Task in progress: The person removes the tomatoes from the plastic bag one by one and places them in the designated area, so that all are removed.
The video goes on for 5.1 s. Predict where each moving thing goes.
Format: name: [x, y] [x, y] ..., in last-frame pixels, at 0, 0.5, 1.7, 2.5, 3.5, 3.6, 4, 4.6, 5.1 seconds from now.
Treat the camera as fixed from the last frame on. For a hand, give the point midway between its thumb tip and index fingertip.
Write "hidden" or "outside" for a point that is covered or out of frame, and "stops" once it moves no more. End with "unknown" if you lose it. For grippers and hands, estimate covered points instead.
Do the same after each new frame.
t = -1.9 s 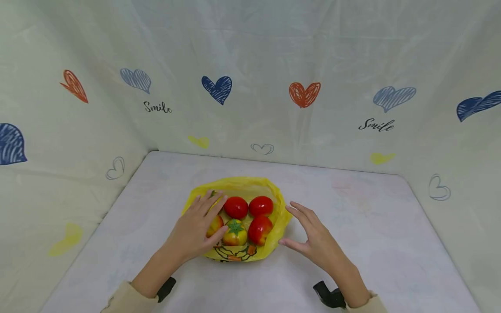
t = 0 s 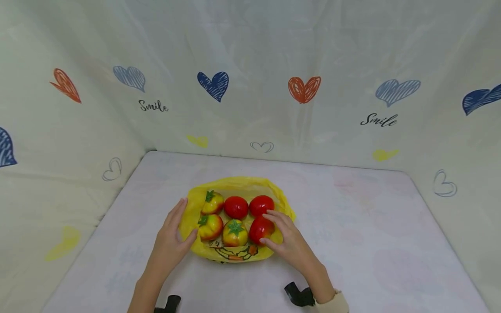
red and yellow tomato: [261, 230] [261, 231] [257, 229] [262, 224] [293, 222] [297, 222] [307, 226] [321, 232] [324, 234]
right hand: [260, 231] [259, 236] [252, 233] [258, 229] [293, 228] [297, 228] [307, 230] [321, 234] [326, 234]

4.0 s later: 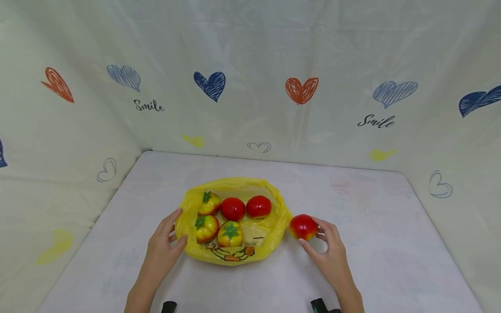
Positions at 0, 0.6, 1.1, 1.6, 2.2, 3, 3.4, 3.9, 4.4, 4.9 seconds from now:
red and yellow tomato: [304, 228] [317, 233] [321, 235] [318, 229] [311, 224] [306, 217] stops
right hand: [304, 231] [318, 236] [323, 235] [319, 226] [310, 221] [301, 210] [304, 209] [308, 212] [310, 218] [310, 221]

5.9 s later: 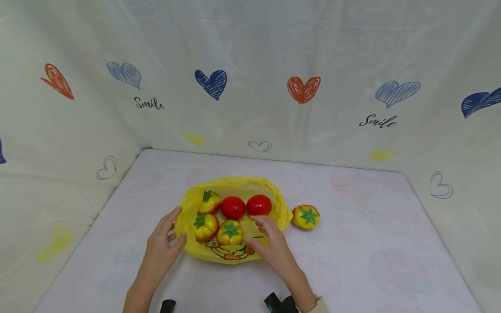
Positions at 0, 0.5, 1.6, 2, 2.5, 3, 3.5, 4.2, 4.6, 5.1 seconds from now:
yellow and red tomato with green stem: [230, 233] [230, 233] [228, 237] [228, 238] [229, 239] [233, 236] [244, 230] [270, 226] [291, 223] [317, 222]
right hand: [245, 231] [231, 230] [223, 239] [223, 241] [223, 243] [228, 238] [240, 233] [267, 227] [289, 226] [316, 223]

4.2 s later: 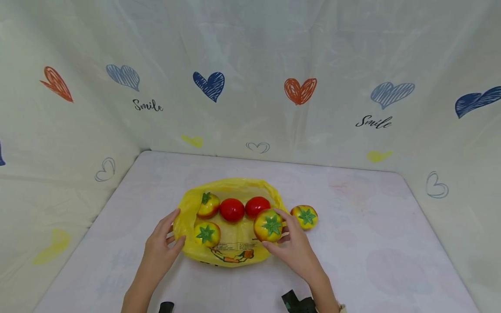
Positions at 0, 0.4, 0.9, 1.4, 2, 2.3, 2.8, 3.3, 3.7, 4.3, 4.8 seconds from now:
yellow and red tomato with green stem: [268, 226] [289, 223] [314, 222] [329, 220] [334, 226] stops
right hand: [265, 227] [287, 226] [314, 223] [329, 220] [334, 226] [334, 227] [333, 225] [334, 225] [334, 225] [338, 227] [340, 229]

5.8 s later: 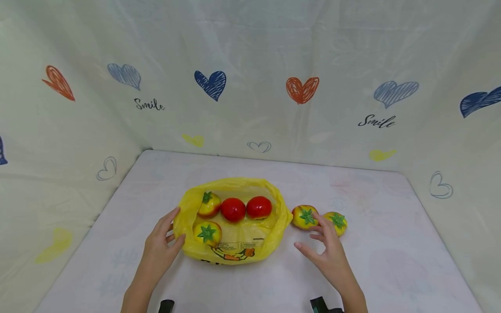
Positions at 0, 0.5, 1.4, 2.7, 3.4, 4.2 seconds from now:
yellow and red tomato with green stem: [208, 234] [208, 234] [208, 234] [207, 235] [210, 233] [227, 234]
right hand: [302, 228] [258, 231] [209, 241] [201, 237] [206, 236] [224, 237]

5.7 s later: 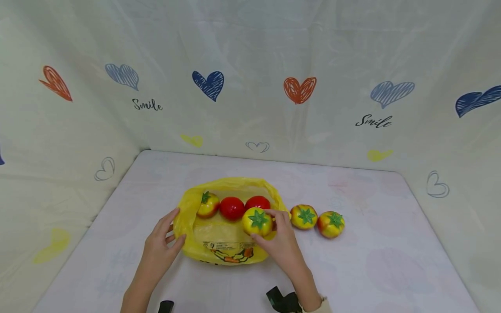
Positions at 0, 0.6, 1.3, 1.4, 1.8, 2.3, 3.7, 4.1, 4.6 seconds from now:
yellow and red tomato with green stem: [257, 223] [286, 225] [309, 238] [311, 239] [317, 244] stops
right hand: [256, 225] [287, 228] [311, 241] [312, 243] [320, 246] [319, 245] [319, 239] [307, 232] [287, 217]

